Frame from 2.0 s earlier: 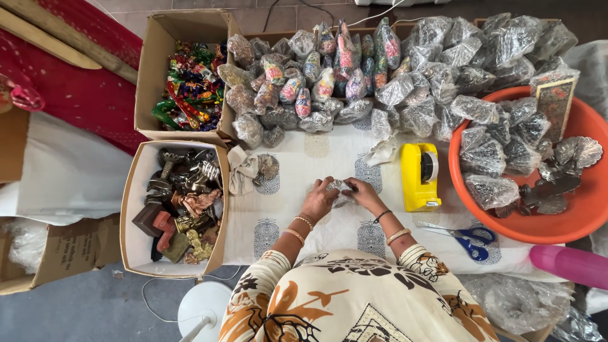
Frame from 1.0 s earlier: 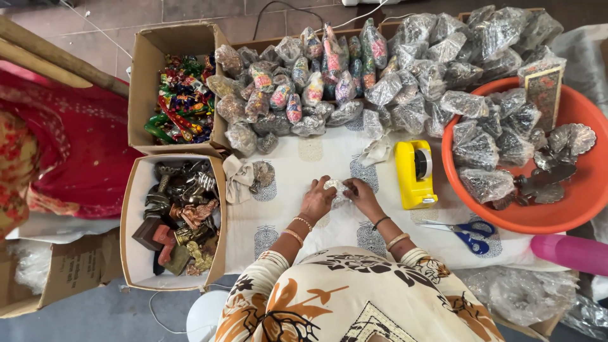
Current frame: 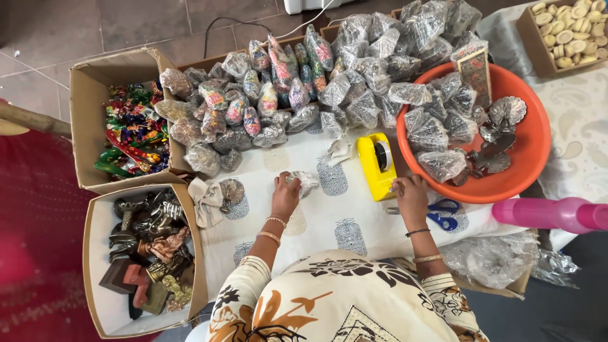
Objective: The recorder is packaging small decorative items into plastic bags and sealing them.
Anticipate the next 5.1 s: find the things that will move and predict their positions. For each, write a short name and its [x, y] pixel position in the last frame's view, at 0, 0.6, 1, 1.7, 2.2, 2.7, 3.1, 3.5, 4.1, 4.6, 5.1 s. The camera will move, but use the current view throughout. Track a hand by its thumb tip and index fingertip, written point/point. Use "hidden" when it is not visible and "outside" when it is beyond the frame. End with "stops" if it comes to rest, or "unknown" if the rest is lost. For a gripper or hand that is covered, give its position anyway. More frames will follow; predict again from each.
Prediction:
right hand: [394, 185]/[396, 182] [402, 197]/[408, 190] [395, 201]/[396, 198] [339, 203]/[342, 200] [307, 187]/[309, 186] [305, 188]/[310, 184] [307, 189]/[308, 184] [307, 192]/[309, 183] [308, 190]/[309, 178] stops

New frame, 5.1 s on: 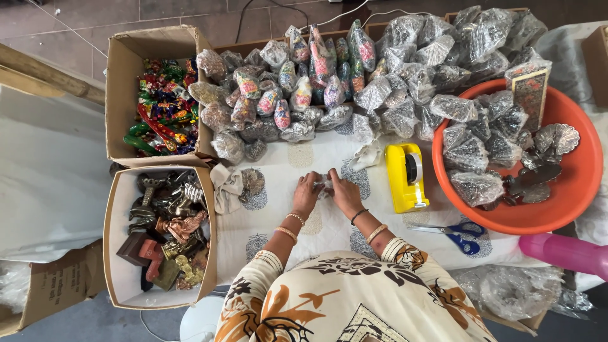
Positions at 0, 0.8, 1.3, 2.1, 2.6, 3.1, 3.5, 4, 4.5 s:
left hand: [322, 186]/[318, 179] [322, 186]/[322, 172] stops
right hand: [327, 189]/[331, 176] [328, 188]/[330, 173] [329, 190]/[331, 172] [422, 202]/[424, 199] [428, 205]/[431, 203] [423, 214]/[426, 213] [420, 213]/[420, 213] [410, 219]/[411, 222] [330, 189]/[333, 186]

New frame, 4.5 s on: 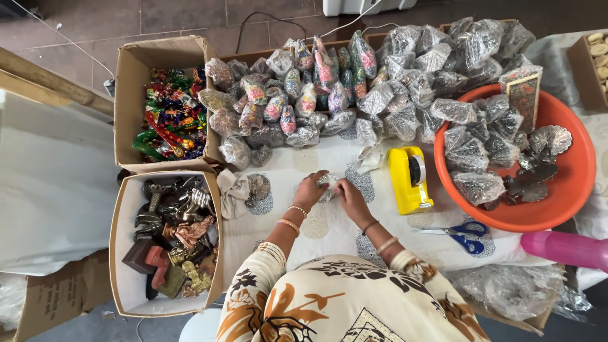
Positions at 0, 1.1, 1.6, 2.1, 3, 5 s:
bubble-wrapped metal ornament: [328, 187] [326, 186] [327, 186] [329, 186] [340, 186] [544, 137]
left hand: [327, 185]/[327, 171] [328, 183]/[326, 172] [324, 183]/[326, 174] [325, 182]/[325, 173] [335, 200]/[332, 186] [295, 228]/[287, 209]
right hand: [335, 189]/[338, 185] [328, 182]/[337, 173] [330, 184]/[336, 175] [337, 183]/[338, 173] [348, 189]/[341, 183] [550, 147]/[546, 141]

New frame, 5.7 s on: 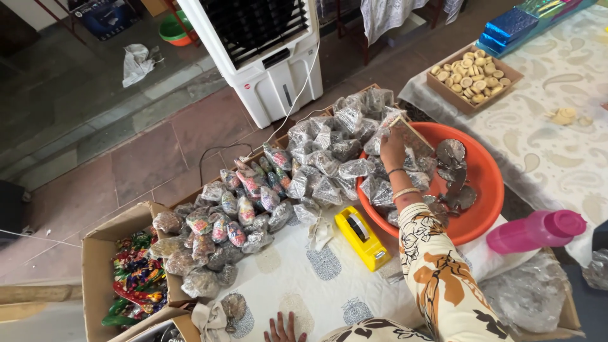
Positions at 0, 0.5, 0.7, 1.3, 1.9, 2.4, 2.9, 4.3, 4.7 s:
left hand: [307, 326]/[293, 306] [302, 332]/[287, 312] [302, 333]/[287, 313] [302, 334]/[288, 312] [299, 333]/[285, 311] [297, 335]/[283, 313] [296, 335]/[282, 312] [355, 321]/[358, 319] [339, 322]/[343, 320]
right hand: [383, 135]/[390, 125] [398, 136]/[404, 126] [422, 171]/[419, 162] [446, 219]/[442, 217] [472, 265]/[474, 277] [442, 317]/[452, 300] [464, 305]/[472, 300] [436, 313]/[449, 299] [509, 314]/[498, 304]

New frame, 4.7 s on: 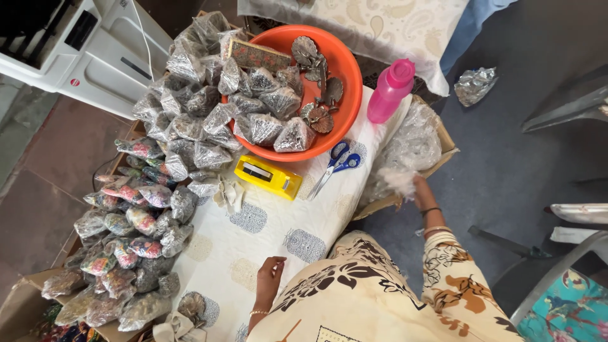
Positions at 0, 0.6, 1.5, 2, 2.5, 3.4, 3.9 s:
small clear plastic scrap: [397, 181] [334, 219] [364, 203] hidden hidden hidden hidden
clear bubble wrap sheet: hidden hidden hidden hidden hidden [367, 167] [334, 201]
left hand: [282, 260]/[285, 258] [329, 238]/[325, 211] [322, 231]/[312, 211] [306, 247]/[306, 236] [306, 243]/[306, 231] [359, 204]/[356, 186] [323, 205]/[323, 192]
right hand: [413, 174]/[404, 171] [346, 209]/[338, 206] [364, 194]/[361, 198] [398, 182]/[396, 184] [392, 177]/[394, 174] [371, 176]/[375, 168] [389, 174]/[390, 171]

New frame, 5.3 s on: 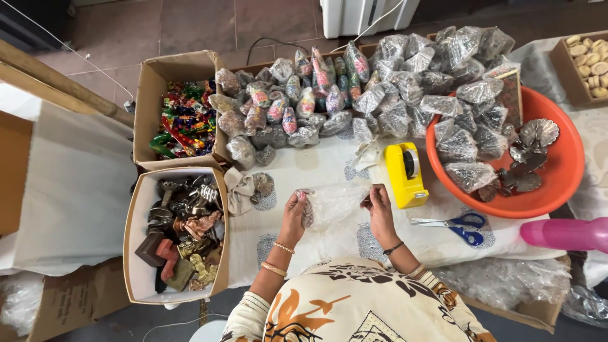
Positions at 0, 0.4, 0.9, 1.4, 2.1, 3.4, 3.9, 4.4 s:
clear bubble wrap sheet: [335, 204] [316, 207] [320, 191] [329, 205] [329, 197] [315, 202] stops
left hand: [305, 195]/[310, 195] [288, 189]/[304, 181] [334, 238]/[334, 217] [312, 223]/[308, 224] [301, 202]/[299, 202] [323, 228]/[320, 219] [301, 255]/[298, 253] [330, 230]/[321, 202]
right hand: [374, 190]/[370, 191] [341, 203]/[337, 200] [335, 204]/[335, 197] [352, 199]/[352, 196] [374, 182]/[372, 184] [334, 200]/[334, 183] [336, 198]/[338, 177] [330, 205]/[328, 184]

